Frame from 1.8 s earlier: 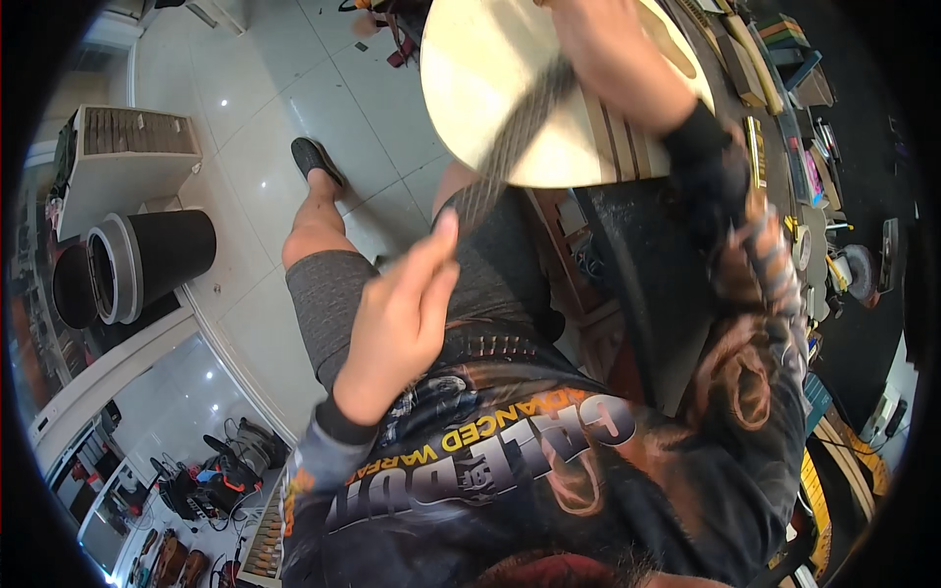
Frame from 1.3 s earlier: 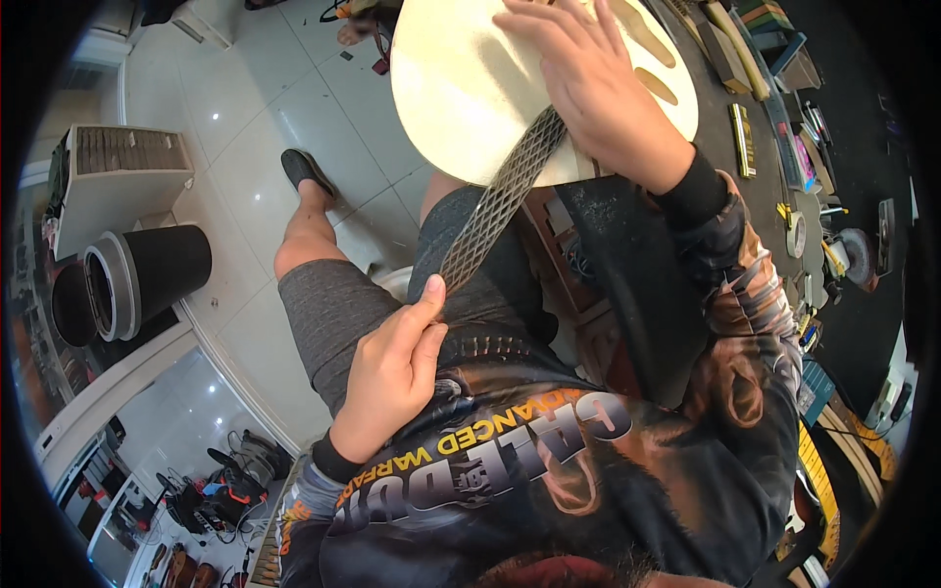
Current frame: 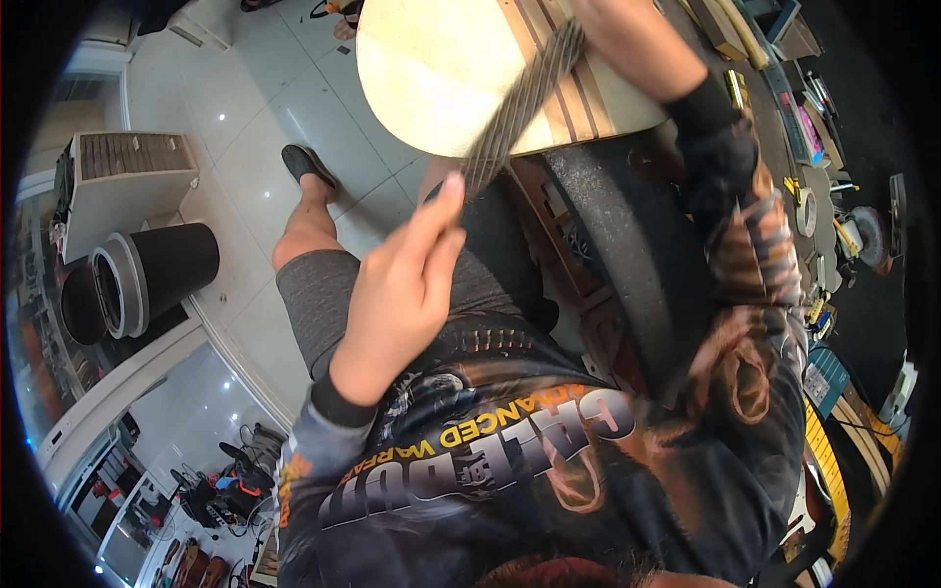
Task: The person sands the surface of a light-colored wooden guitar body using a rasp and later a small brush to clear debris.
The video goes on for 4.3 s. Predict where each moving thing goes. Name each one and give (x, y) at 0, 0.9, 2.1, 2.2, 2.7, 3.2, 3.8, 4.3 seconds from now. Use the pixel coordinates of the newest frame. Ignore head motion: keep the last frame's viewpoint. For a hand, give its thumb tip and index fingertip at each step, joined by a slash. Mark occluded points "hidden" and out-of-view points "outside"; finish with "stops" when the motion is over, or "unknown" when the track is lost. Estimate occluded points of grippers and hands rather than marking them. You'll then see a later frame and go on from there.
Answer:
metal lattice saw rasp: (510, 122) (525, 109) (490, 127) (481, 183) (479, 132) (443, 72) (436, 160) (426, 172)
left hand: (454, 251)/(457, 194) (473, 240)/(473, 182) (438, 251)/(431, 198) (433, 289)/(430, 239) (425, 264)/(421, 210) (409, 204)/(402, 153) (387, 279)/(385, 223) (383, 281)/(381, 228)
right hand: outside outside outside (527, 12)/outside outside outside (494, 37)/(510, 30) (483, 40)/(499, 38)

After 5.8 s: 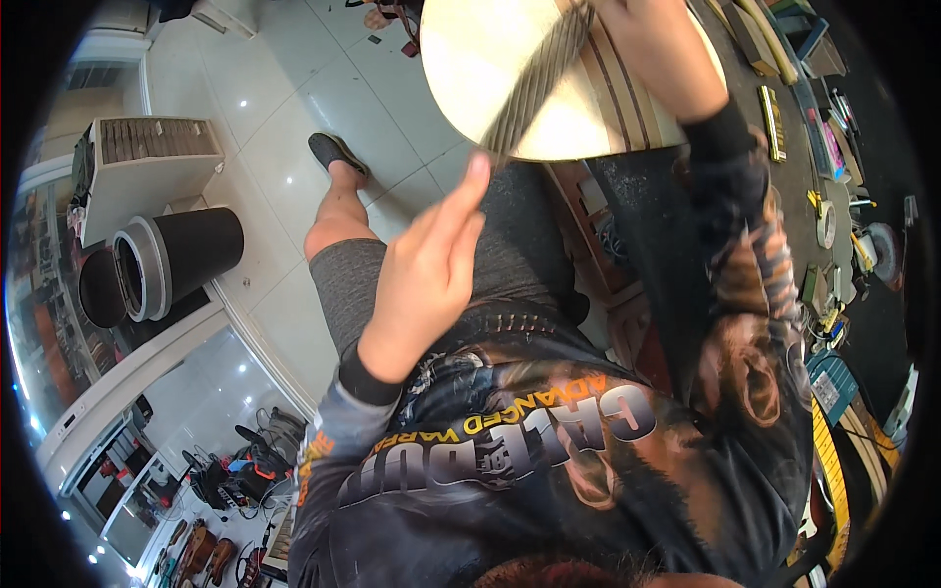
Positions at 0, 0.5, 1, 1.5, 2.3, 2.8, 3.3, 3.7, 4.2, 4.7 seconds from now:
metal lattice saw rasp: (529, 96) (508, 175) (497, 175) (517, 88) (492, 80) (257, 161) (269, 185) (252, 230) (258, 216) (254, 219)
left hand: (477, 229)/(481, 164) (461, 285)/(470, 229) (449, 272)/(461, 221) (447, 233)/(457, 175) (426, 229)/(436, 170) (295, 226)/(262, 203) (298, 224)/(281, 213) (279, 256)/(267, 248) stops
right hand: outside (580, 48)/(586, 46) (568, 37)/(577, 35) outside outside (759, 88)/(743, 66) (432, 115)/(466, 35) (436, 89)/(400, 39) (310, 190)/(296, 152) (494, 132)/(539, 57)

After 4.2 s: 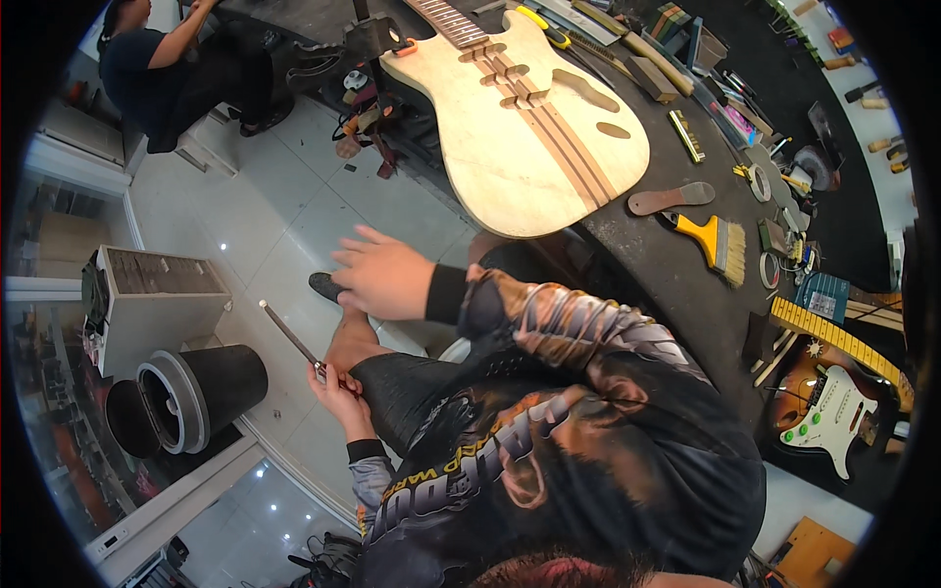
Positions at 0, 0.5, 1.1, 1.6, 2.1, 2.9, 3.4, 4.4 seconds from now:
metal lattice saw rasp: (296, 341) (292, 345) (293, 342) (293, 338) (295, 345) (309, 284) (522, 216) (534, 186)
left hand: (328, 365)/(313, 360) (324, 371)/(308, 365) (322, 366)/(309, 360) (318, 366)/(309, 358) (314, 373)/(312, 361) (333, 347)/(332, 327) (490, 313)/(479, 273) (531, 290)/(526, 248)
right hand: (362, 301)/(342, 272) (502, 224)/(520, 162) (448, 213)/(441, 161) (545, 214)/(566, 154) (434, 274)/(424, 205) (481, 249)/(479, 226) (548, 93)/(544, 81) (556, 79)/(539, 76)

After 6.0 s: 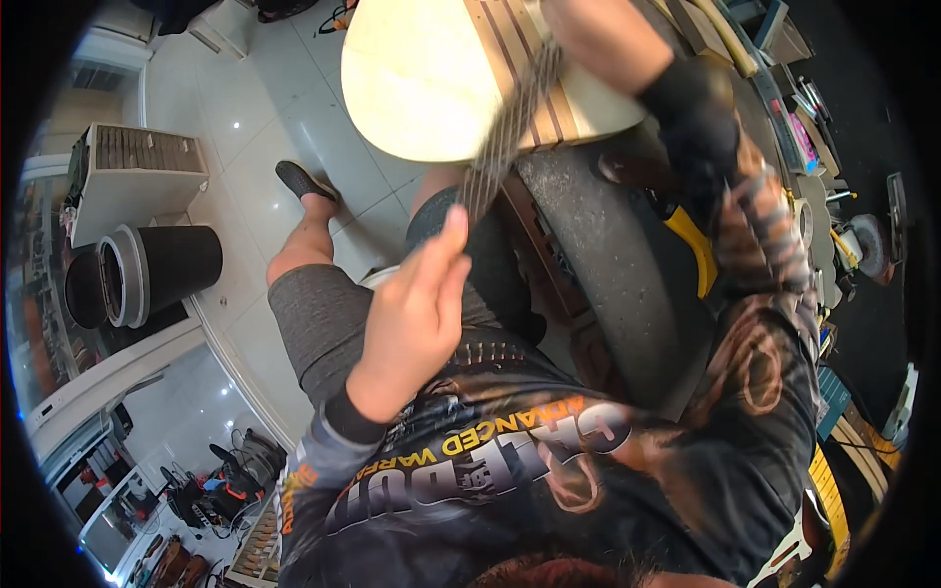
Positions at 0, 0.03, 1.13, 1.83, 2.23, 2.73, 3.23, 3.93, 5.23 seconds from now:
metal lattice saw rasp: (503, 140) (498, 162) (461, 127) (458, 99) (447, 103) (452, 175) (450, 170) (429, 174) (394, 72)
left hand: (462, 266)/(460, 209) (460, 281)/(460, 225) (425, 255)/(422, 202) (430, 239)/(426, 181) (415, 248)/(412, 195) (412, 284)/(407, 235) (406, 283)/(405, 234) (389, 280)/(387, 230) (357, 183)/(359, 143)
right hand: outside (556, 5)/(537, 2) outside outside outside (503, 10)/(501, 19) (510, 11)/(505, 15) (481, 16)/(474, 21) outside

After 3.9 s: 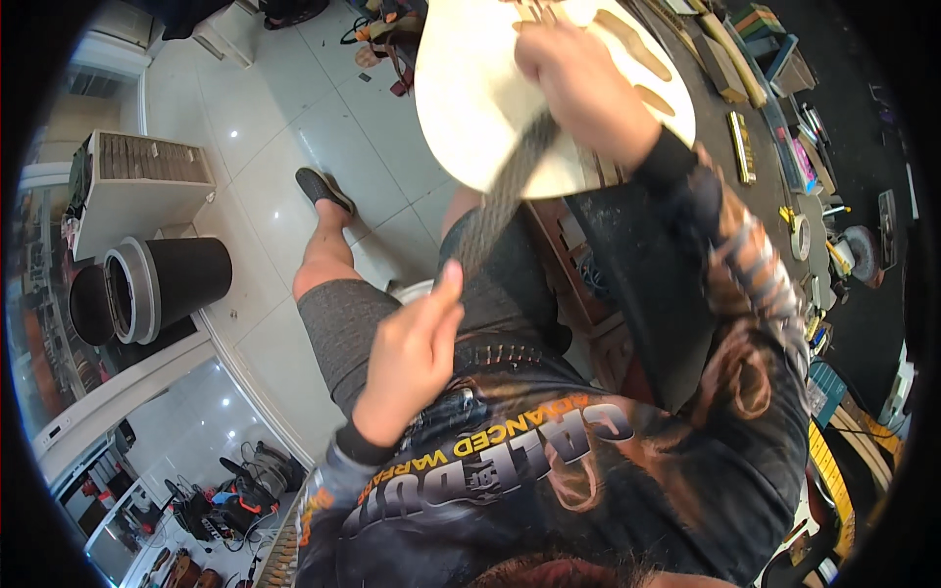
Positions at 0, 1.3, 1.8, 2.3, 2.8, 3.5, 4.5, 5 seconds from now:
metal lattice saw rasp: (500, 201) (466, 98) (477, 123) (316, 72) (372, 108) (397, 32) (548, 7) (342, 91)
yellow-handled paintbrush: (716, 266) (716, 266) (716, 266) (716, 266) (716, 266) (716, 266) (759, 286) (764, 257)
left hand: (453, 299)/(455, 252) (425, 205)/(426, 165) (419, 260)/(419, 210) (295, 170)/(294, 136) (301, 209)/(322, 187) (311, 153)/(327, 137) (445, 68)/(453, 64) (309, 215)/(303, 189)
right hand: (548, 51)/(542, 56) (534, 5)/outside (546, 100)/(531, 55) (444, 289)/(421, 296) (479, 272)/(480, 269) (490, 463)/(485, 461) (691, 308)/(711, 274) (722, 241)/(742, 225)

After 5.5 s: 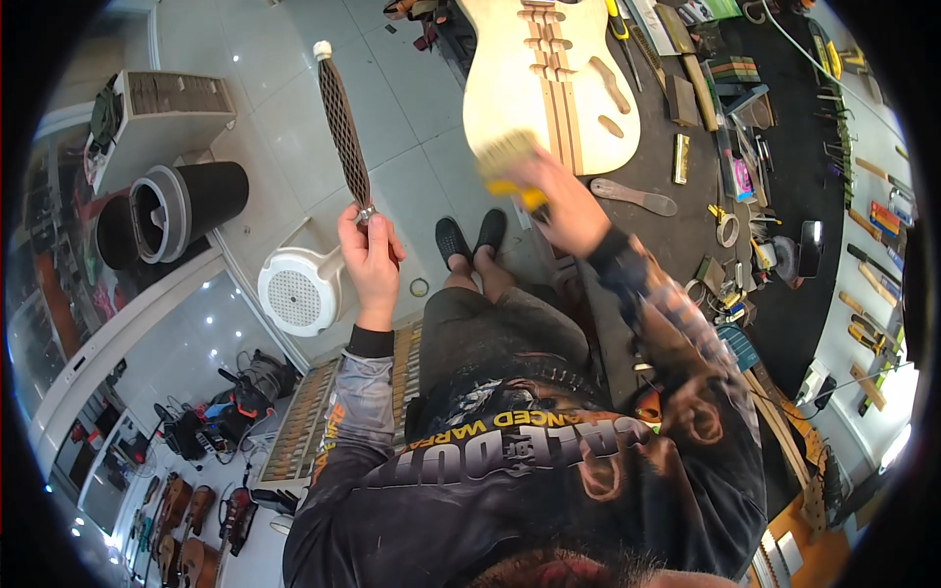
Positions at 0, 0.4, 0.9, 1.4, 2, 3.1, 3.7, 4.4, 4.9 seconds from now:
metal lattice saw rasp: (346, 140) (478, 159) (524, 159) (525, 151) (523, 192) (527, 163) (527, 187) (532, 176) (527, 155)
yellow-handled paintbrush: (513, 172) (661, 243) hidden hidden hidden hidden hidden hidden hidden
left hand: (377, 216)/(372, 203) (458, 223)/(453, 206) (504, 221)/(494, 206) (504, 220)/(495, 203) (501, 249)/(491, 228) (508, 225)/(494, 211) (500, 246)/(486, 234) (503, 253)/(499, 228) (504, 227)/(500, 200)
right hand: (530, 199)/(513, 174) (663, 224)/(672, 194) (553, 69)/(542, 58) (553, 63)/(543, 59) (546, 95)/(545, 101) (553, 65)/(552, 71) (544, 88)/(547, 94) (552, 83)/(554, 89) (553, 59)/(560, 68)

